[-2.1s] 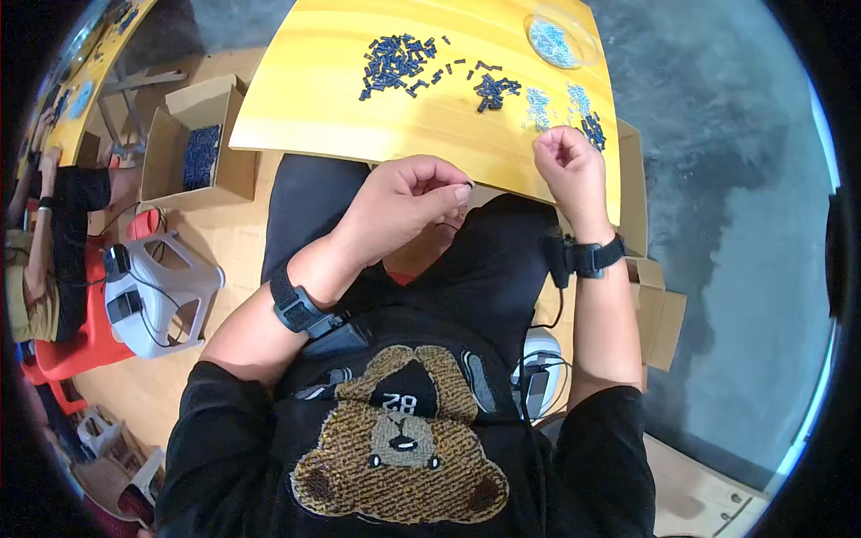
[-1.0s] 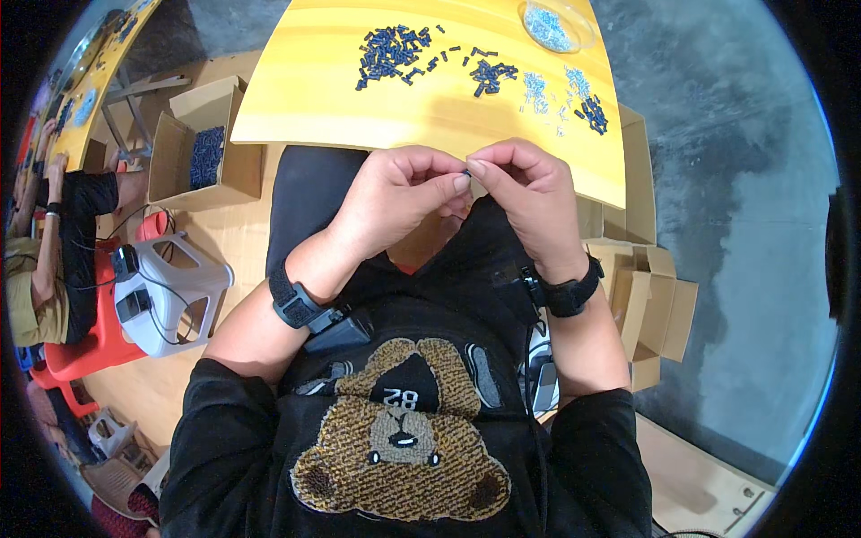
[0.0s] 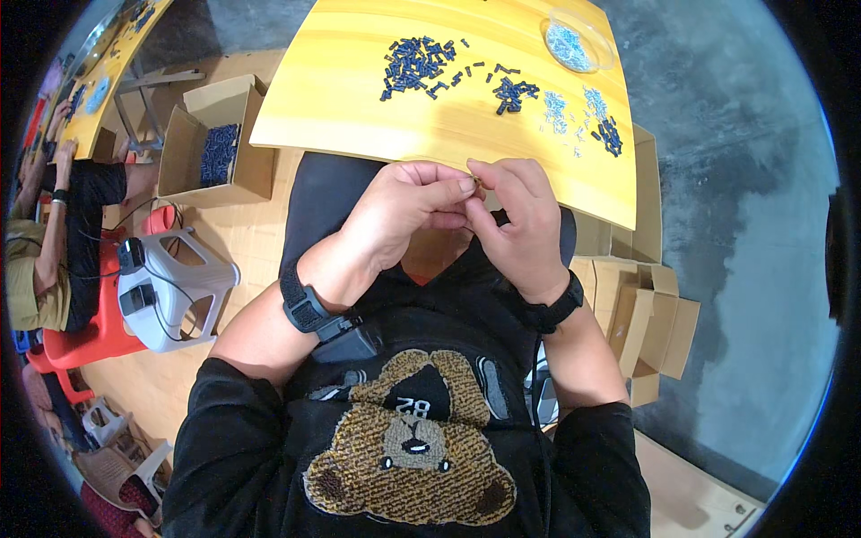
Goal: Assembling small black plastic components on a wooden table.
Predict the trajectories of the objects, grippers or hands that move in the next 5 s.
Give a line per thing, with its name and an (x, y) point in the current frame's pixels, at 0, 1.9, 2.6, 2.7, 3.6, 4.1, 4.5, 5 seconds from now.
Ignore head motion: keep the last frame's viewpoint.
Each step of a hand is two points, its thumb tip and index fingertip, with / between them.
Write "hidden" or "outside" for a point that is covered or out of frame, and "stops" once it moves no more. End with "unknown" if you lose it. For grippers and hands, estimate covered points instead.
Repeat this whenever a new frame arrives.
small black plastic part: (475, 183) hidden hidden hidden (443, 168) (448, 175) (445, 169) (454, 161)
black plastic sleeve: hidden hidden hidden hidden hidden (517, 139) (514, 135) (461, 180)
left hand: (466, 182)/(478, 183) (426, 159)/(437, 167) (425, 159)/(436, 167) (425, 159)/(436, 167) (433, 164)/(441, 172) (437, 168)/(445, 178) (436, 167)/(445, 175) (450, 165)/(453, 164)
right hand: (478, 201)/(481, 170) (528, 118)/(528, 116) (521, 104)/(520, 106) (518, 105)/(518, 107) (522, 124)/(525, 126) (528, 147)/(530, 140) (522, 140)/(524, 135) (477, 188)/(478, 183)

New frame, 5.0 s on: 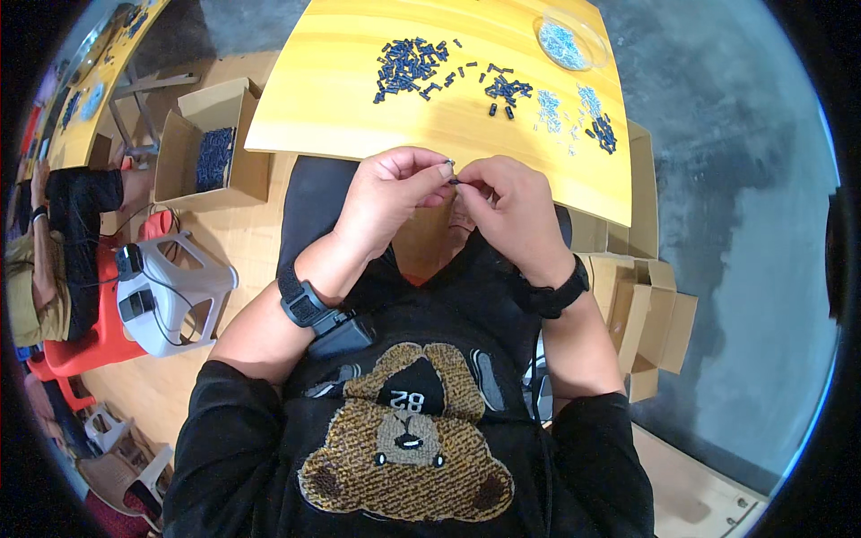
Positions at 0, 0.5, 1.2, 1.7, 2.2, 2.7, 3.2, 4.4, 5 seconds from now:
small black plastic part: (448, 163) (458, 179) (477, 200) (480, 208) (472, 200) (464, 192) (461, 189) (452, 186) (463, 183)
tiny light blue insert: (451, 161) (461, 177) (481, 199) (484, 207) hidden hidden hidden hidden hidden
black plastic sleeve: (455, 182) (465, 189) (488, 199) (488, 207) (477, 198) (468, 190) (465, 188) hidden (467, 180)
left hand: (443, 167)/(447, 166) (453, 183)/(459, 182) (471, 207)/(477, 200) (474, 216)/(478, 212) (471, 209)/(474, 209) (461, 203)/(463, 202) (458, 196)/(462, 197) (453, 195)/(461, 198) (458, 192)/(467, 193)
right hand: (470, 189)/(472, 184) (468, 200)/(469, 191) (498, 198)/(499, 199) (497, 205)/(499, 208) (488, 193)/(491, 199) (479, 183)/(479, 192) (474, 180)/(474, 188) (462, 177)/(466, 185) (479, 171)/(476, 176)

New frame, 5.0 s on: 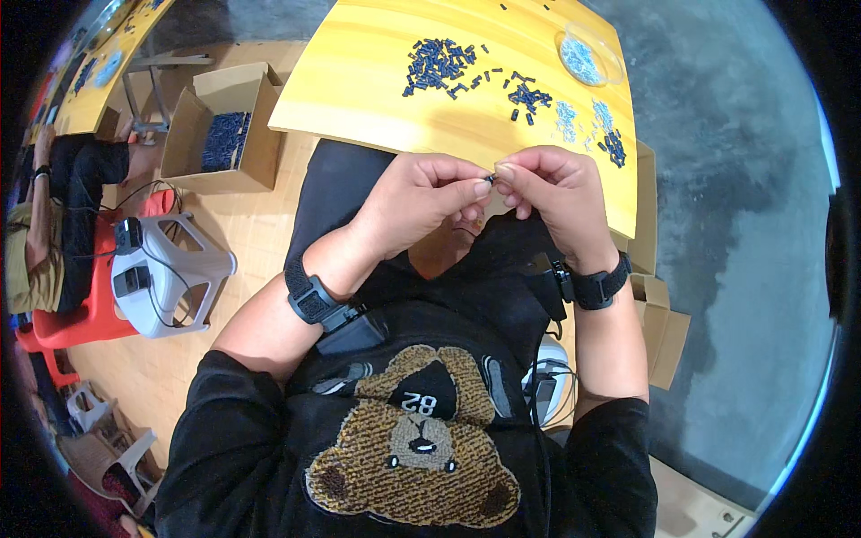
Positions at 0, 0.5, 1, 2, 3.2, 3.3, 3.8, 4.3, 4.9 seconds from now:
black plastic sleeve: (492, 176) (492, 184) (480, 182) (480, 176) (472, 181) (472, 180) hidden hidden (466, 187)
left hand: (483, 187)/(490, 189) (483, 193)/(490, 197) (478, 192)/(485, 189) (474, 180)/(484, 188) (465, 184)/(470, 191) (465, 185)/(471, 192) (468, 182)/(476, 190) (469, 184)/(478, 191) (459, 179)/(471, 188)
right hand: (506, 168)/(501, 173) (504, 174)/(501, 178) (489, 174)/(487, 181) (475, 201)/(482, 168) (470, 201)/(482, 178) (470, 201)/(483, 179) (473, 200)/(483, 193) stops

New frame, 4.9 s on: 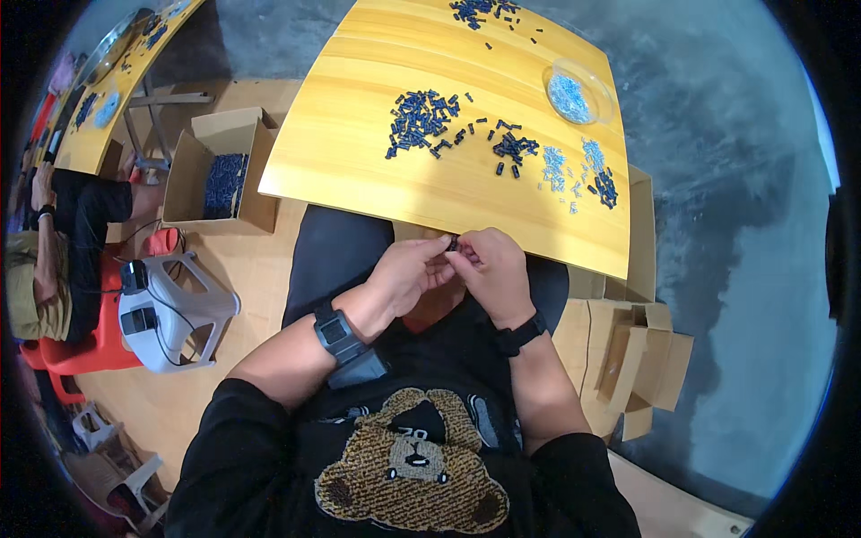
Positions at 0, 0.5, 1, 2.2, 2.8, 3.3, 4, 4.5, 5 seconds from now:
left hand: (446, 237)/(458, 244) (450, 243)/(460, 250) (454, 248)/(464, 257) (447, 235)/(462, 254) (407, 252)/(413, 262) (175, 181)/(190, 182) (429, 178)/(437, 173) (427, 188)/(432, 176) (427, 188)/(432, 177)
right hand: (457, 257)/(465, 247) (456, 258)/(466, 250) (457, 260)/(466, 253) (456, 266)/(463, 241) (459, 271)/(468, 246) (479, 291)/(483, 280) (494, 291)/(496, 280) (504, 218)/(506, 215) (506, 177)/(511, 164)

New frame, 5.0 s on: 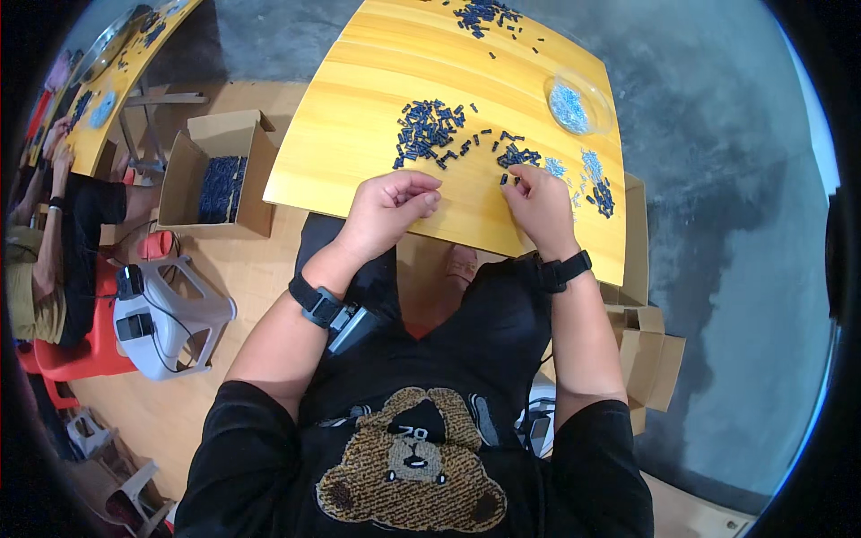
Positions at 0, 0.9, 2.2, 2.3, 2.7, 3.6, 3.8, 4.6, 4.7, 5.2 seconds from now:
black plastic sleeve: (504, 179) (468, 223) (481, 256) (478, 257) (477, 263) hidden hidden (486, 193) stops
left hand: (433, 198)/(437, 187) (447, 211)/(454, 212) (461, 247)/(472, 252) (461, 249)/(471, 252) (462, 248)/(469, 256) (435, 267)/(438, 272) (449, 235)/(451, 240) (479, 196)/(483, 202) stops
right hand: (509, 187)/(513, 174) (468, 232)/(476, 220) (478, 268)/(487, 252) (477, 270)/(485, 253) (476, 277)/(484, 258) (500, 304)/(504, 294) (511, 289)/(512, 279) (503, 295)/(503, 288) stops

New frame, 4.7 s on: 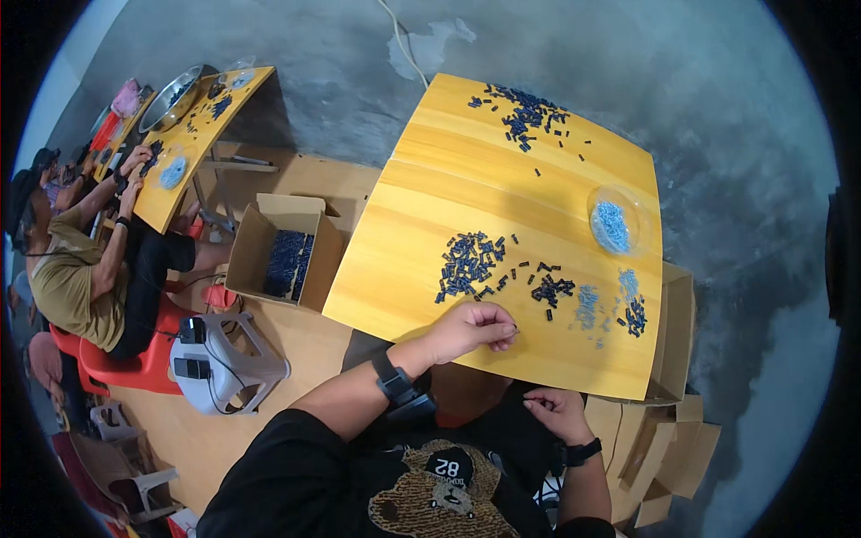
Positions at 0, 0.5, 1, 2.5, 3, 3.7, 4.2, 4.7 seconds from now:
right hand: (528, 405)/(530, 397) (530, 410)/(531, 402) (532, 407)/(532, 400) (533, 403)/(534, 397) (536, 401)/(536, 394) (531, 399)/(531, 392) (552, 391)/(555, 381) (555, 352)/(563, 351)

